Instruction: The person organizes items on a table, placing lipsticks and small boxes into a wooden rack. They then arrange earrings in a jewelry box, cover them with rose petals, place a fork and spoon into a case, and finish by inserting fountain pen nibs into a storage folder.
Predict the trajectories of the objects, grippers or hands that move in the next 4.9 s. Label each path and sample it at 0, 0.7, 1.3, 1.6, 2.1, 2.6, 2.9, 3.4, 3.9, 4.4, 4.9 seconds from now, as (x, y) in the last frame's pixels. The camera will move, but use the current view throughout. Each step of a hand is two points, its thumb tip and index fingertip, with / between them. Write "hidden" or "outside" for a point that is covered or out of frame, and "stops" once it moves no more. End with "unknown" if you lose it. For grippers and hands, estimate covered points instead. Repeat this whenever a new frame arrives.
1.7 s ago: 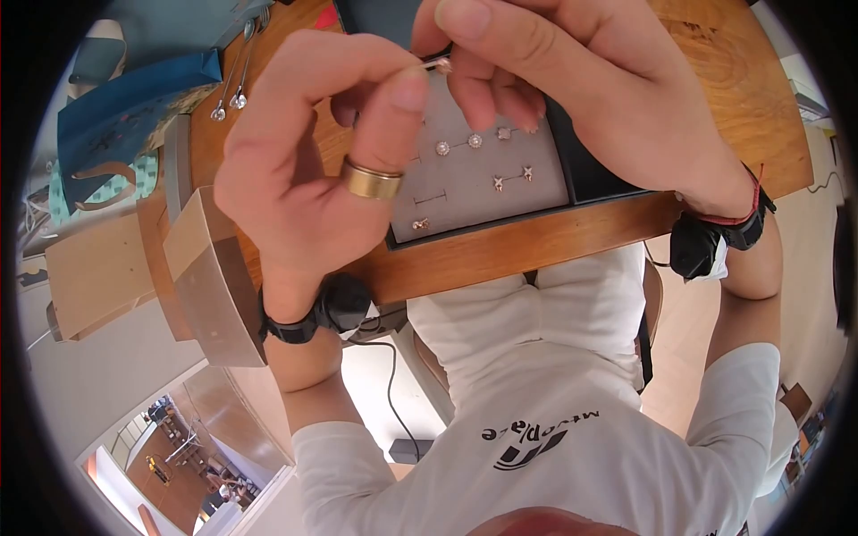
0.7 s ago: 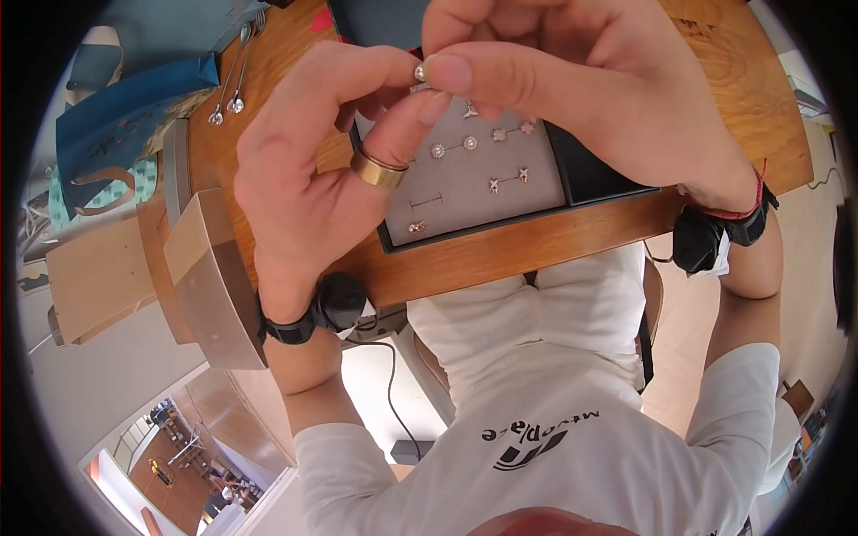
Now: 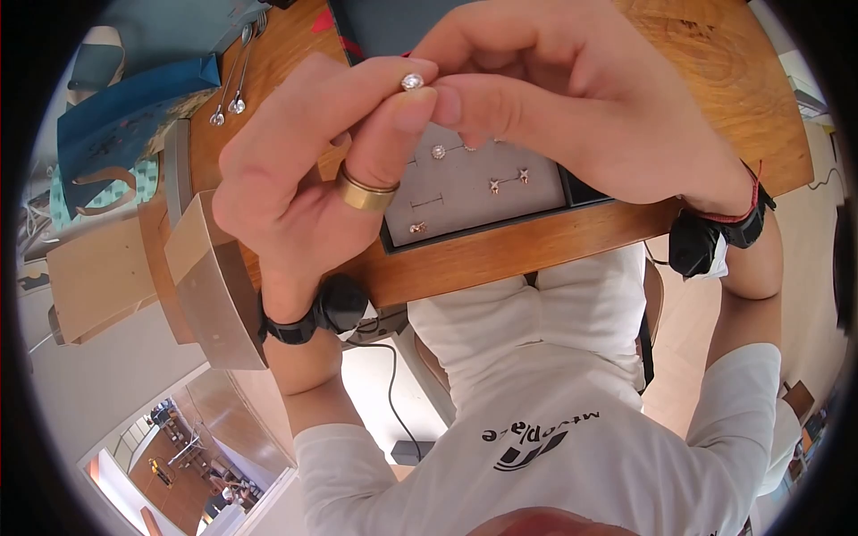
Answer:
round crystal stud earring: (412, 82) (443, 98) (380, 155) (382, 155) (384, 155) (390, 140) stops
left hand: (406, 96)/(404, 60) (396, 89)/(384, 43) (352, 87)/(355, 63) (367, 163)/(373, 134) (378, 157)/(379, 133) (382, 133)/(377, 117) (381, 141)/(372, 125) (376, 140)/(377, 128) (379, 137)/(381, 124) (371, 135)/(368, 122) (380, 137)/(373, 128)
right hand: (458, 104)/(427, 108) (440, 35)/(415, 94) (443, 37)/(438, 67) (447, 44)/(443, 67) (455, 41)/(449, 71) stops

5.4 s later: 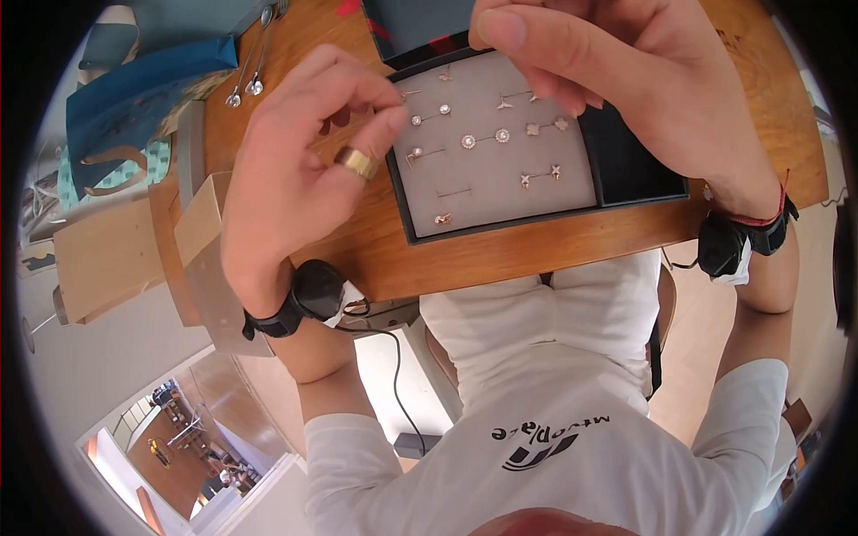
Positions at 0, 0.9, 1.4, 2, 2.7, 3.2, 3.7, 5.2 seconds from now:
rabbit-shaped stud earring: (414, 154) (435, 140) (446, 133) (443, 143) (439, 157) stops
rabbit-shaped stud earring: (442, 218) (442, 218) (442, 218) (442, 218) (442, 218) (442, 218) (442, 218) (418, 143)
left hand: (391, 121)/(388, 102) (418, 149)/(405, 136) (428, 143)/(417, 129) (422, 150)/(440, 127) (410, 162)/(417, 148) (426, 171)/(421, 150) (427, 168)/(438, 138) (401, 162)/(402, 143)
right hand: (506, 29)/(495, 50) (498, 40)/(491, 55) (507, 47)/(492, 59) (505, 46)/(491, 61) (501, 46)/(494, 61) (502, 47)/(494, 62) (509, 47)/(498, 59) (504, 54)/(499, 69)

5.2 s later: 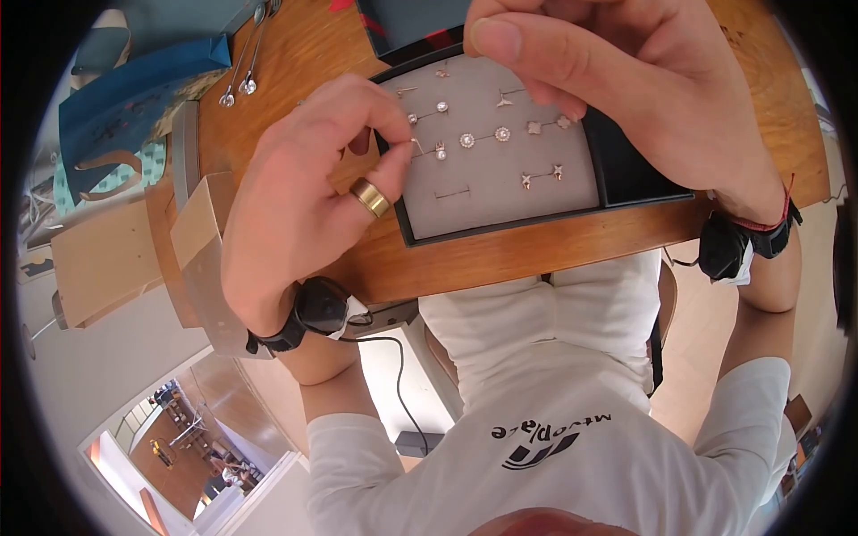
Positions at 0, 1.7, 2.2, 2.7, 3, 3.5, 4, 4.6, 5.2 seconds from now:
rabbit-shaped stud earring: (414, 142) hidden hidden (411, 169) (415, 164) stops
left hand: (397, 162)/(398, 142) (396, 178)/(392, 160) (395, 173)/(398, 156) (398, 184)/(404, 158) (390, 188)/(395, 148) (395, 179)/(395, 154) (392, 183)/(393, 150) (393, 172)/(396, 146) (392, 102)/(395, 81)
right hand: (504, 47)/(499, 64) (504, 45)/(496, 59) (506, 36)/(500, 50) (499, 51)/(498, 64) (502, 51)/(500, 63) (498, 51)/(498, 65) (503, 51)/(498, 63) (508, 48)/(513, 56) (492, 70)/(478, 57)

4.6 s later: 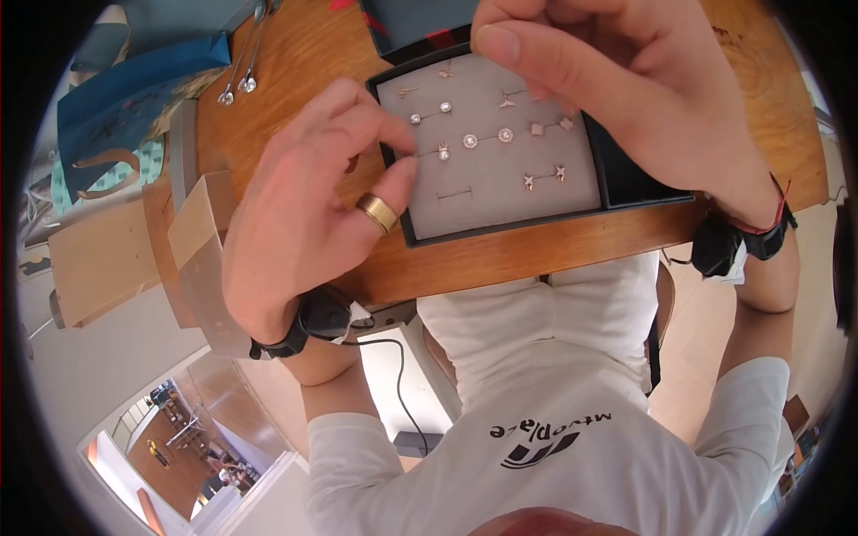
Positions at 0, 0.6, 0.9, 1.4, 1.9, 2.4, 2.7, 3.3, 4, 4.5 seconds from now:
small rose-gold stud earring: (444, 72) (444, 72) (444, 72) (446, 86) (449, 104) (454, 98) (448, 99) (425, 74) (456, 178) (464, 196)
left hand: (395, 173)/(399, 147) (395, 102)/(398, 81) (381, 104)/(381, 92) (372, 113)/(371, 108) (423, 149)/(421, 118) (434, 122)/(422, 107) (437, 122)/(419, 102) (415, 98)/(402, 86) (431, 195)/(444, 167) (428, 216)/(448, 186)
right hand: (517, 51)/(522, 59) (498, 72)/(484, 58) (483, 79)/(472, 56) (453, 86)/(458, 73) (442, 107)/(444, 102) (438, 82)/(449, 100) (437, 83)/(448, 100) (451, 91)/(438, 83) (488, 14)/(497, 20) (512, 27)/(514, 24)

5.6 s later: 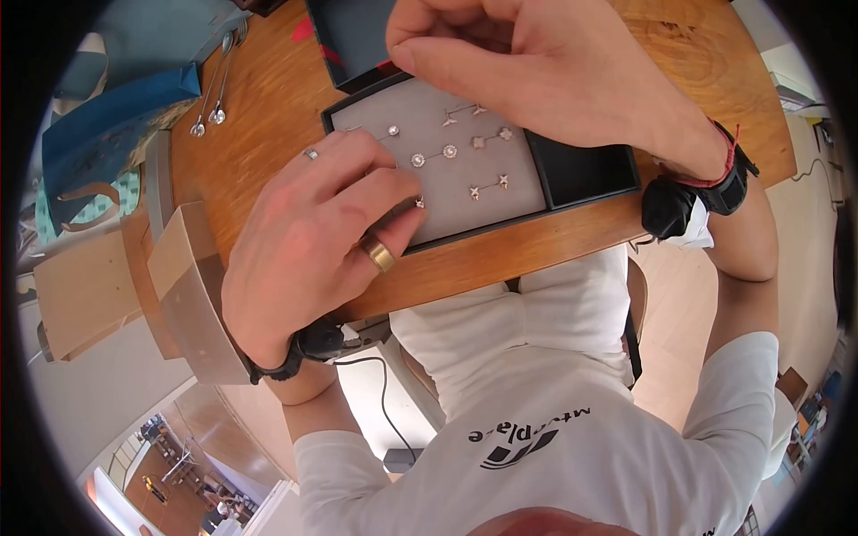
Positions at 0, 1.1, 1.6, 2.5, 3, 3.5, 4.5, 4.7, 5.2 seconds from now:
small rose-gold stud earring: hidden hidden (353, 129) (368, 123) (369, 110) (362, 121) (379, 227) stops
left hand: (394, 219)/(403, 191) (387, 216)/(406, 197) (346, 146)/(340, 124) (358, 119)/(356, 115) (363, 130)/(351, 96) (352, 134)/(344, 109) (361, 234)/(371, 211) (362, 232)/(372, 209) (382, 237)/(384, 217)
right hand: (432, 66)/(437, 63) (437, 60)/(440, 60) (429, 53)/(431, 54) (424, 125)/(419, 116) (411, 107)/(419, 106) (407, 100)/(409, 97) (438, 63)/(445, 62) (440, 71)/(453, 68) (445, 69)/(455, 72)

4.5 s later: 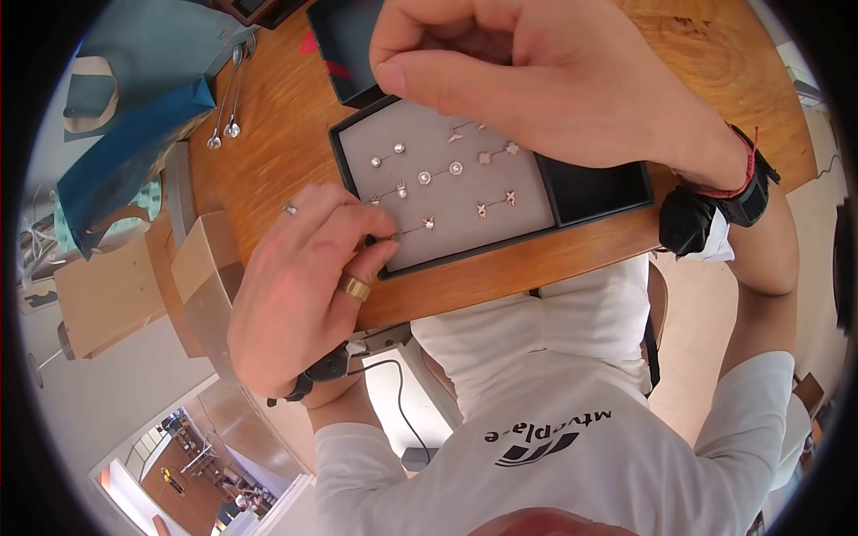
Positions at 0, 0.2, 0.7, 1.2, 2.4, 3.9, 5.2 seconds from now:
dark box lid with red ribbon: (349, 47) (349, 47) (349, 47) (349, 47) (349, 47) (434, 0) outside
left hand: (371, 250)/(379, 228) (372, 248)/(380, 226) (391, 253)/(391, 235) (396, 253)/(394, 235) (395, 246)/(392, 237) (304, 64)/(297, 43) (295, 35)/(294, 20)
right hand: (422, 91)/(432, 87) (426, 98)/(441, 92) (431, 96)/(444, 95) (429, 100)/(440, 97) (427, 99)/(438, 96) outside unknown

